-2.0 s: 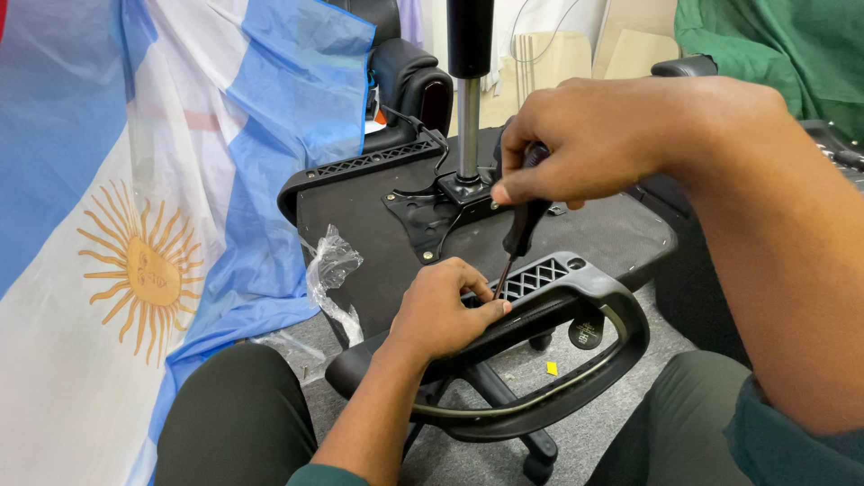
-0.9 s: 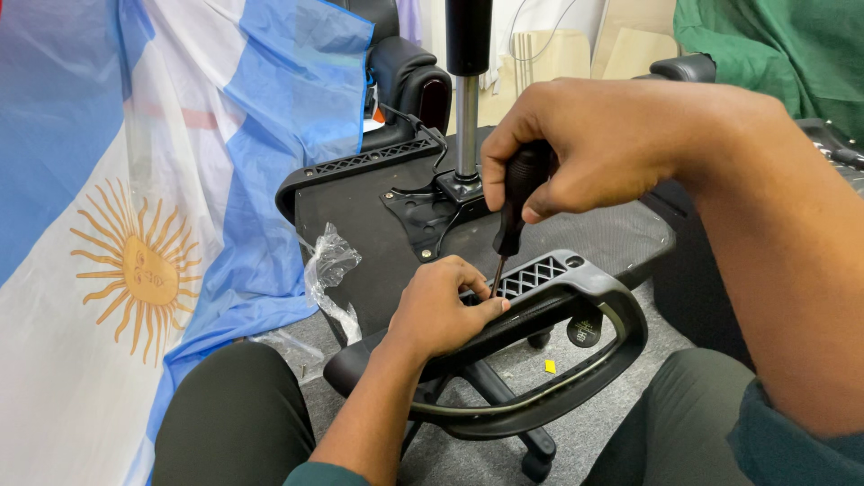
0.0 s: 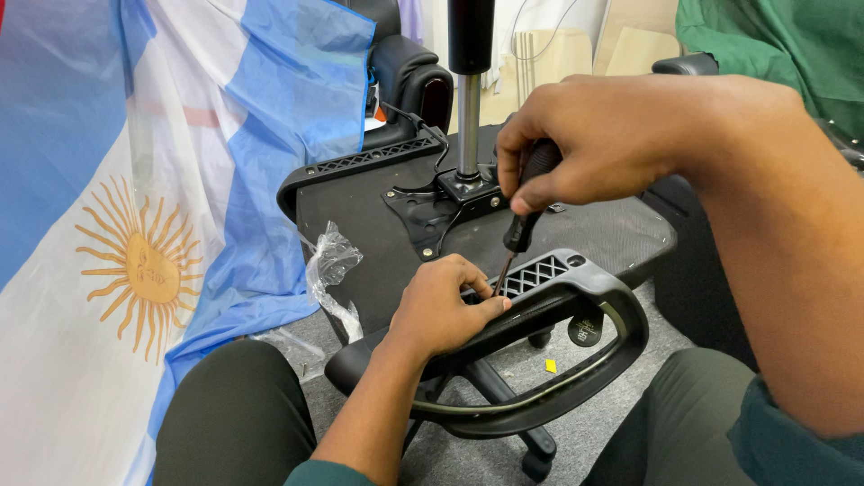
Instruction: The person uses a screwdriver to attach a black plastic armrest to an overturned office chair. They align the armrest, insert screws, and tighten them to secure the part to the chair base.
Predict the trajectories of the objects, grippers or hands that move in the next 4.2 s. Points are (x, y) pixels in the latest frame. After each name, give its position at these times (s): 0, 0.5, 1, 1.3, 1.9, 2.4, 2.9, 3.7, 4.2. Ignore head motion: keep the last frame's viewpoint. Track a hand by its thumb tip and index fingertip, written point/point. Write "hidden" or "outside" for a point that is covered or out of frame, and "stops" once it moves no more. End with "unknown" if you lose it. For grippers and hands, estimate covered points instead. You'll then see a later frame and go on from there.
right hand: (520, 211)/(513, 194) (506, 229)/(486, 194) (519, 212)/(519, 192) (519, 209)/(518, 185) (505, 198)/(520, 179) (538, 216)/(514, 204) (523, 197)/(527, 174) (530, 216)/(517, 194) (528, 198)/(531, 181)

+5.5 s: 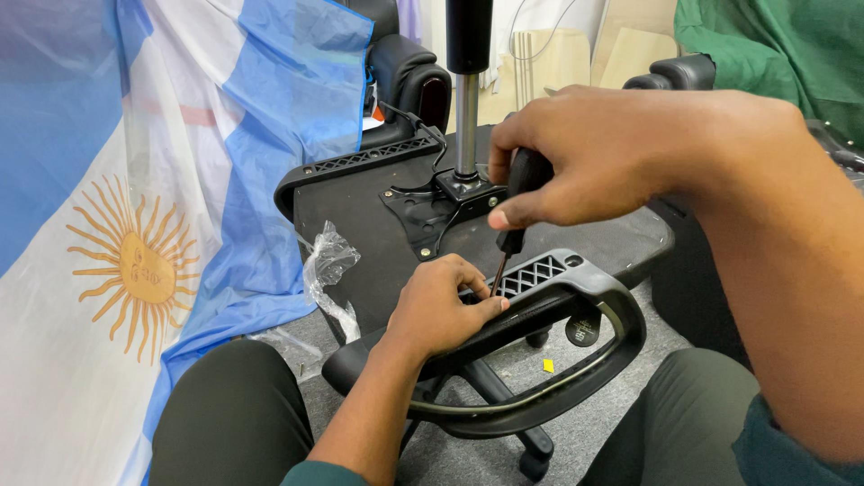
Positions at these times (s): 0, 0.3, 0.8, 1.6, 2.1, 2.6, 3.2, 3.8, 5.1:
black-handled screwdriver: (512, 235) (511, 234) (520, 236) (511, 230) (522, 236) (552, 254) (544, 192) (491, 255) (503, 250)
left hand: (505, 305)/(483, 303) (505, 305)/(483, 303) (506, 307)/(483, 302) (506, 308)/(483, 304) (507, 308)/(484, 302) (506, 310)/(489, 307) (491, 301)/(485, 300) (489, 302)/(484, 302) (482, 304)/(471, 284)
right hand: (495, 220)/(496, 173) (513, 219)/(486, 189) (541, 201)/(539, 200) (529, 234)/(492, 220) (529, 218)/(533, 200) (565, 239)/(563, 210) (572, 174)/(568, 167) (519, 257)/(517, 240) (511, 253)/(508, 237)

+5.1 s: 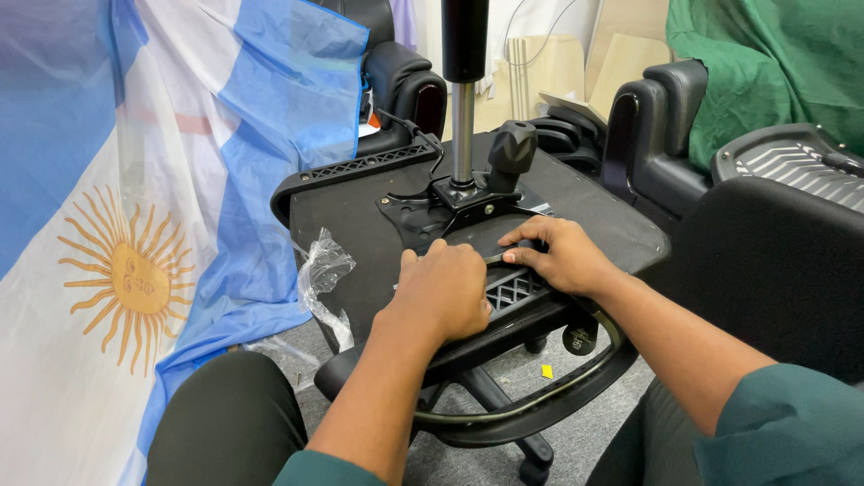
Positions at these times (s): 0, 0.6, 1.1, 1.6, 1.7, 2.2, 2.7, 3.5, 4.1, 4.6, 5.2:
black loop armrest with silver trim: (494, 348) (494, 348) (495, 348) (493, 345) (493, 345) (490, 349) (485, 343) (476, 350) (471, 351) (474, 352) (485, 353)
small silver screw: hidden hidden hidden hidden (487, 305) (487, 305) (487, 305) (487, 305) (480, 312) (497, 280) (604, 270)
left hand: (479, 310)/(468, 289) (480, 314)/(478, 278) (476, 303)/(475, 273) (481, 311)/(476, 282) (480, 314)/(473, 277) (479, 354)/(465, 311) (461, 344)/(454, 308) (461, 348)/(448, 313) (459, 358)/(450, 319) (458, 363)/(456, 331) (457, 357)/(456, 328)
right hand: (507, 258)/(504, 242) (505, 257)/(501, 241) (529, 293)/(506, 265) (518, 334)/(500, 280) (521, 333)/(505, 281) (519, 336)/(500, 285) (512, 323)/(489, 271) (498, 329)/(486, 293) (485, 322)/(485, 306) (494, 293)/(498, 285) (593, 284)/(588, 279)

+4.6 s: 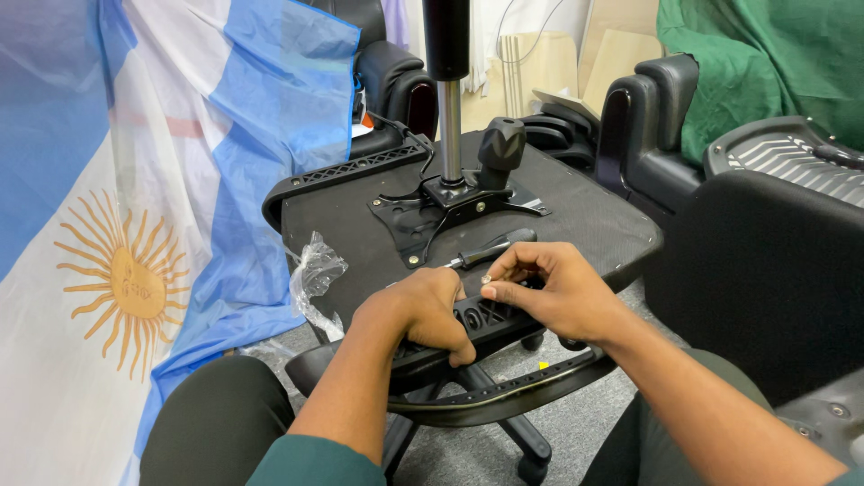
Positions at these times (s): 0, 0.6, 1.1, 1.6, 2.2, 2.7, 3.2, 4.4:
black loop armrest with silver trim: (466, 352) (471, 353) (471, 352) (473, 347) (474, 348) (472, 346) (478, 346) (552, 292)
small silver screw: (486, 281) (592, 268) (764, 298) outside outside hidden hidden hidden
left hand: (452, 364)/(450, 333) (451, 358)/(450, 329) (456, 338)/(441, 291) (457, 338)/(442, 310) (453, 336)/(441, 309) (453, 335)/(436, 313) (454, 337)/(440, 314) (443, 306)/(456, 271)
right hand: (487, 293)/(491, 286) (583, 283)/(579, 278) (739, 314)/(729, 306) outside outside outside (716, 352)/(722, 352) (696, 271)/(791, 253)

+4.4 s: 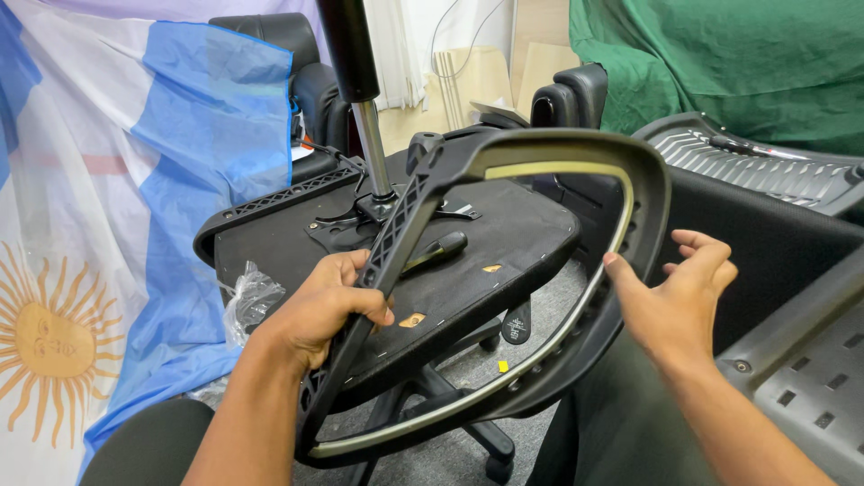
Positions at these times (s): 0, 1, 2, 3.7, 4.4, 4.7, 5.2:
black loop armrest with silver trim: (486, 290) (539, 261) outside outside hidden hidden hidden
left hand: (382, 315)/(395, 279) (438, 257)/(438, 261) (798, 281)/(764, 293) outside (638, 264)/(629, 241) (492, 241)/(486, 228) (352, 274)/(333, 261)
right hand: (611, 257)/(686, 234) (658, 229)/(644, 231) outside unknown

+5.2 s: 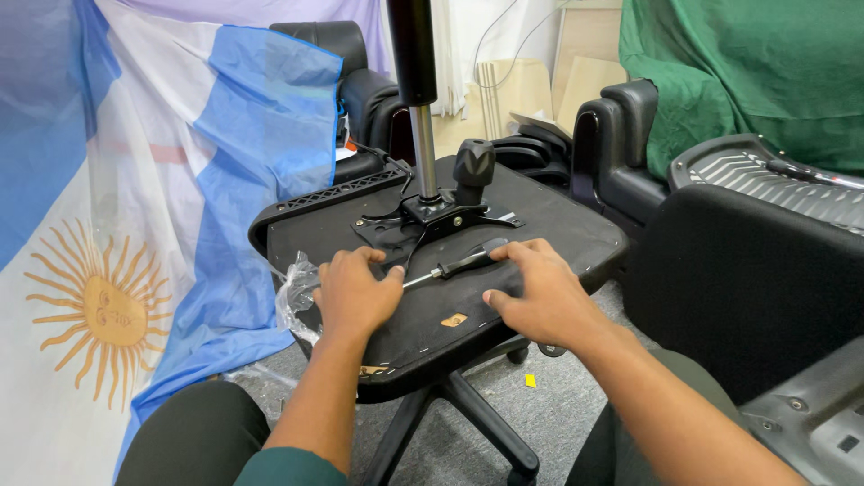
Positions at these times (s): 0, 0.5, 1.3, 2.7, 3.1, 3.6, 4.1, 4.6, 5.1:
black-handled screwdriver: (444, 271) (444, 271) (492, 250) (535, 258) (534, 239) (492, 245) (486, 240) (462, 249) (427, 272)
black office chair seat with gas column: (435, 251) (434, 245) (426, 242) (432, 246) (434, 248) (424, 253) (412, 258) (402, 254) (402, 254)
left hand: (399, 272)/(381, 259) (401, 283)/(372, 269) (457, 284)/(415, 288) (366, 291)/(333, 277) (357, 297)/(335, 291) (364, 314)/(359, 305) (411, 333)/(395, 319) (425, 366)/(431, 352) (434, 377)/(429, 365)
right hand: (491, 298)/(495, 256) (451, 317)/(460, 267) (470, 295)/(485, 281) (543, 270)/(538, 274) (528, 254)/(526, 246) (491, 228)/(483, 244) (476, 232)/(478, 225) (462, 246)/(503, 139) (409, 262)/(440, 159)

